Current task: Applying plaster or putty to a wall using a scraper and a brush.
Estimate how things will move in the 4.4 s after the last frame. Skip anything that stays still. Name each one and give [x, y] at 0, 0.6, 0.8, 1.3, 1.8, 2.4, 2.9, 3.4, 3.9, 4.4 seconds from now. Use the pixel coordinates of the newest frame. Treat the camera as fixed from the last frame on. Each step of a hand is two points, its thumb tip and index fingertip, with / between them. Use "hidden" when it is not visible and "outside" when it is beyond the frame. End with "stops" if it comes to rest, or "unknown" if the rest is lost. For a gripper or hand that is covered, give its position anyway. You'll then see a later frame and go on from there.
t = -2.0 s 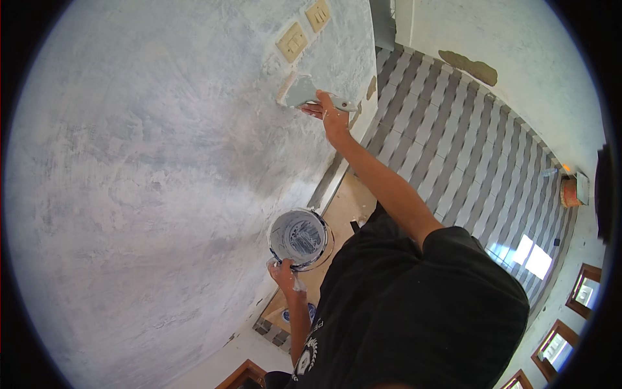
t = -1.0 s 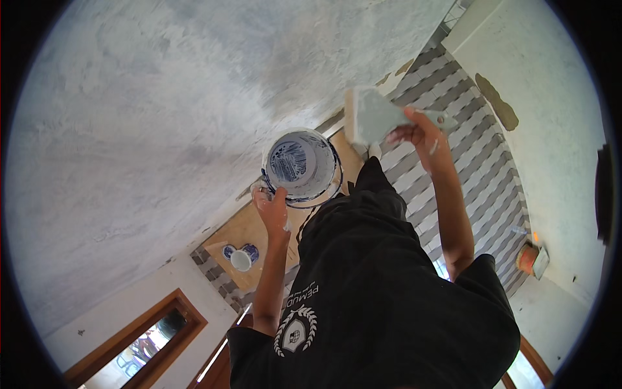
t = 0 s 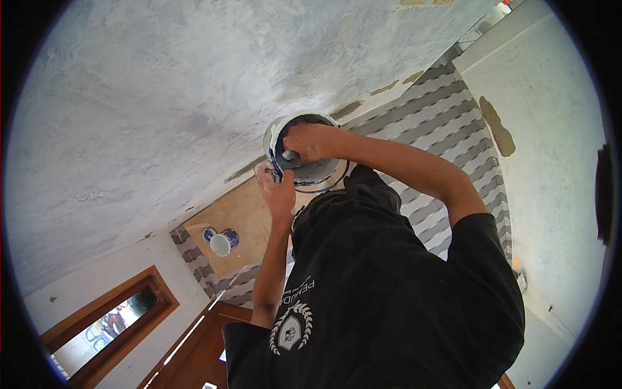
wide grey paint brush: [290, 155] [303, 150] [313, 135] [337, 129] [319, 143] [302, 148] [322, 135] [335, 126] [340, 135] [358, 132]
paint bucket with blue rim and handle: [304, 156] [298, 154] [293, 150] [303, 140] [310, 143] [307, 151] [302, 146] [303, 144] [315, 139] [321, 136]
left hand: [285, 172]/[276, 170] [280, 172]/[272, 172] [276, 170]/[268, 171] [284, 159]/[273, 160] [293, 159]/[277, 154] [287, 168]/[276, 166] [284, 165]/[274, 163] [286, 163]/[276, 161] [292, 155]/[282, 154] [298, 147]/[289, 145]
right hand: [299, 159]/[296, 149] [300, 153]/[311, 151] [323, 117]/[324, 121] [362, 107]/[355, 119] [330, 146]/[327, 143] [305, 159]/[306, 149] [344, 127]/[340, 123] [368, 119]/[360, 116] [356, 131]/[355, 127] [371, 129]/[366, 131]

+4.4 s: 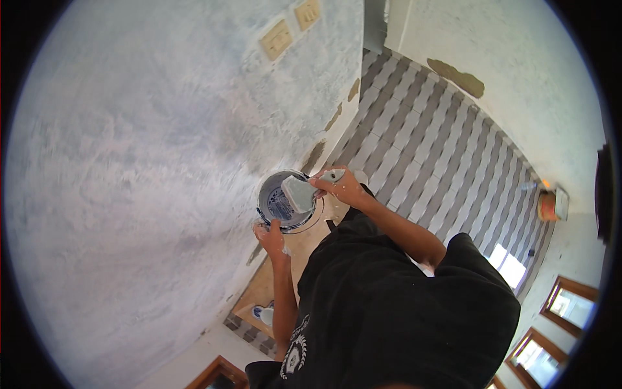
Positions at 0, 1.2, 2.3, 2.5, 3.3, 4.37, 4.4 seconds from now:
wide grey paint brush: [306, 190] [353, 138] [402, 57] [408, 20] outside hidden hidden
paint bucket with blue rim and handle: [289, 201] [329, 153] [371, 94] [380, 61] [401, 1] outside outside
left hand: [274, 220]/[267, 221] [309, 167]/[299, 164] [354, 105]/[347, 108] [361, 71]/[353, 69] outside outside outside
right hand: [314, 181]/[313, 183] [367, 140]/[363, 137] [412, 51]/[409, 52] [420, 12]/[414, 11] outside unknown

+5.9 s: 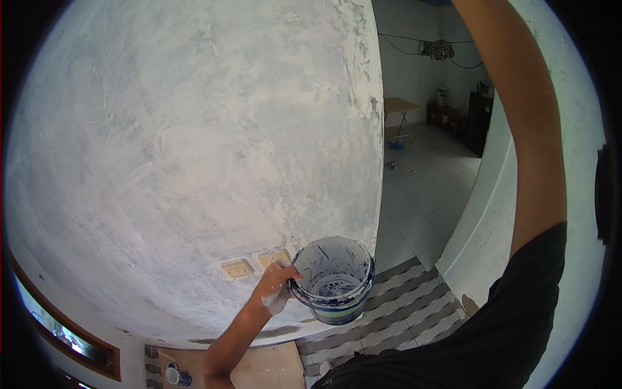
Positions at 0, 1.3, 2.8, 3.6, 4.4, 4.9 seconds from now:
wide grey paint brush: hidden [380, 18] outside [392, 21] outside outside
left hand: [298, 273]/[300, 273] [297, 283]/[291, 277] [302, 285]/[294, 278] stops

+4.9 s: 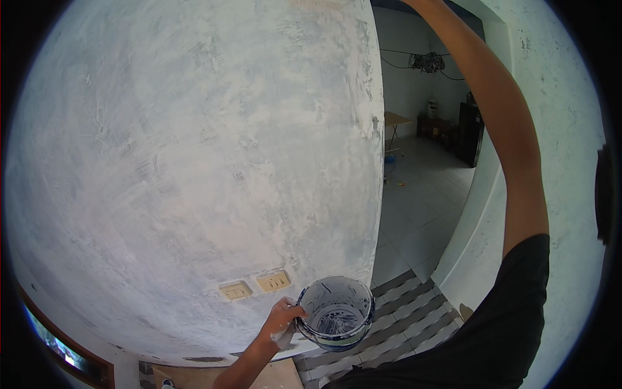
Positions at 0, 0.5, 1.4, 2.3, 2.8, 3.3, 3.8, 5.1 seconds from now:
wide grey paint brush: [326, 3] hidden hidden hidden hidden [322, 84] [362, 98] [332, 151]
paint bucket with blue rim and handle: [335, 312] [335, 314] [334, 314] [333, 314] [331, 317] [323, 323] [332, 321] [337, 323]
left hand: [305, 313]/[299, 307] [304, 315]/[297, 309] [303, 315]/[295, 311] [305, 318]/[299, 309] [300, 321]/[295, 314] [292, 325]/[288, 317] [304, 323]/[300, 316] [309, 326]/[304, 318]
right hand: outside outside outside outside outside [339, 93]/[320, 77] [368, 106]/[356, 95] [336, 158]/[322, 148]

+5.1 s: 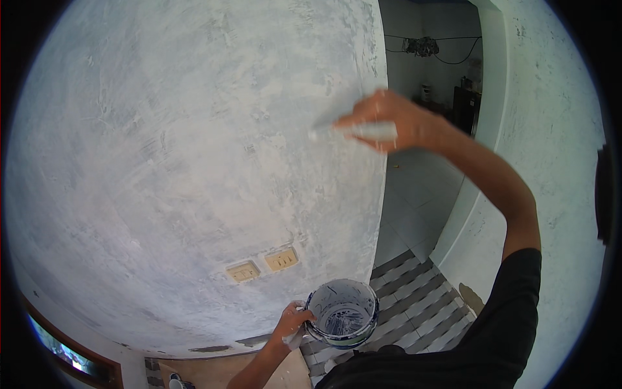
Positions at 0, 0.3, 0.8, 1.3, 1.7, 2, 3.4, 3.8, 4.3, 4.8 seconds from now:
wide grey paint brush: [352, 130] [339, 88] [312, 14] [329, 169] [327, 183] [318, 153] [341, 228] [337, 245] stops
paint bucket with blue rim and handle: [342, 313] [343, 312] [340, 316] [342, 318] [343, 322] [342, 324] [336, 330] [331, 334] stops
left hand: [313, 315]/[309, 306] [313, 317]/[309, 306] [311, 320]/[308, 312] [312, 321]/[307, 311] [314, 326]/[309, 317] [311, 330]/[305, 321] [308, 336]/[299, 327] [304, 341]/[295, 332] stops
right hand: [356, 139]/[340, 126] outside [312, 24]/[304, 3] [339, 183]/[330, 171] [333, 190]/[326, 179] [320, 153]/[321, 141] [341, 231]/[338, 223] [335, 245]/[338, 243] [335, 249]/[339, 246] [335, 250]/[335, 247]

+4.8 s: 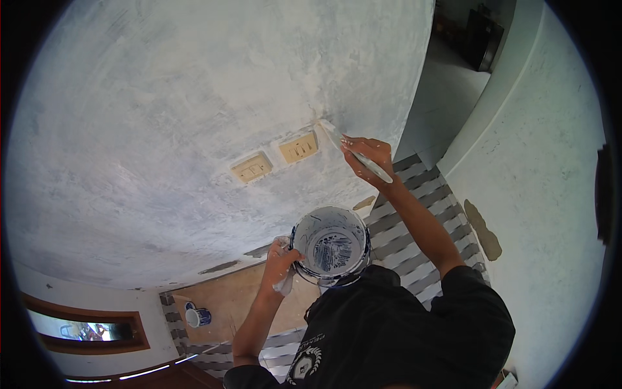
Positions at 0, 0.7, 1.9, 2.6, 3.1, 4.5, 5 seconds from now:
wide grey paint brush: [346, 147] [371, 154] [499, 253] [456, 276] [408, 280] [422, 276] [428, 255]
paint bucket with blue rim and handle: [330, 245] [333, 252] [417, 260] [422, 262] [413, 273] [400, 279] [406, 281]
left hand: [299, 252]/[292, 240] [306, 262]/[295, 248] [411, 296]/[398, 295] [415, 291]/[403, 291] [402, 301]/[391, 301] [385, 303]/[376, 302] [389, 299]/[375, 300]
right hand: [346, 148]/[346, 144] [368, 154]/[369, 148] [522, 244]/[511, 238] [464, 276]/[458, 274] [424, 280]/[410, 275] [427, 275]/[422, 273] [451, 235]/[440, 236]

